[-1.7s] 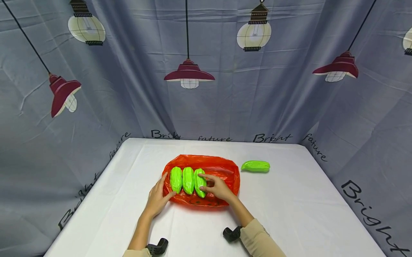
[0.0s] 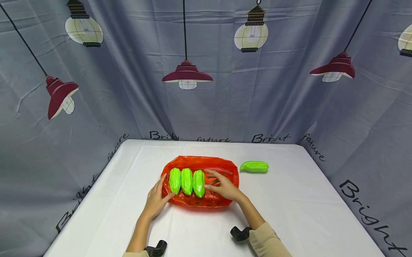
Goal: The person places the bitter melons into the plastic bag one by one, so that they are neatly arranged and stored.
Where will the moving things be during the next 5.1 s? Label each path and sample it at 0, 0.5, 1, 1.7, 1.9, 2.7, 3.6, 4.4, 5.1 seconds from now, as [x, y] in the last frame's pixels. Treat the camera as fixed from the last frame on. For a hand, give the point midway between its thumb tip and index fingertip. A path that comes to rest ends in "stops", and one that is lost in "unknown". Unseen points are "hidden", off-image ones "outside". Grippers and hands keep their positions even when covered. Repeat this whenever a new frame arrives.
green bitter melon with curved tip: [254, 167] [254, 167] [254, 167] [254, 167] [254, 167] [252, 166] [253, 164] [253, 159] [248, 152]
right hand: [209, 178] [228, 164] [248, 155] [260, 159] [260, 162] [257, 169] [258, 168] [257, 160] [253, 156]

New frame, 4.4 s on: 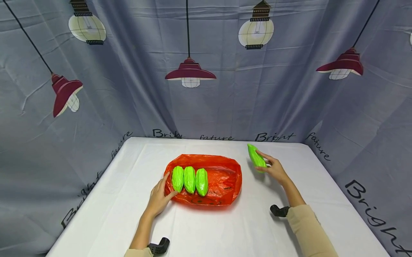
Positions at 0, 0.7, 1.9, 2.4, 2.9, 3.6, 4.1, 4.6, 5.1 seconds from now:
green bitter melon with curved tip: [257, 158] [252, 151] [225, 165] [219, 171] [218, 174] [215, 178] [214, 181] stops
right hand: [261, 159] [257, 156] [229, 169] [221, 175] [220, 177] [217, 180] stops

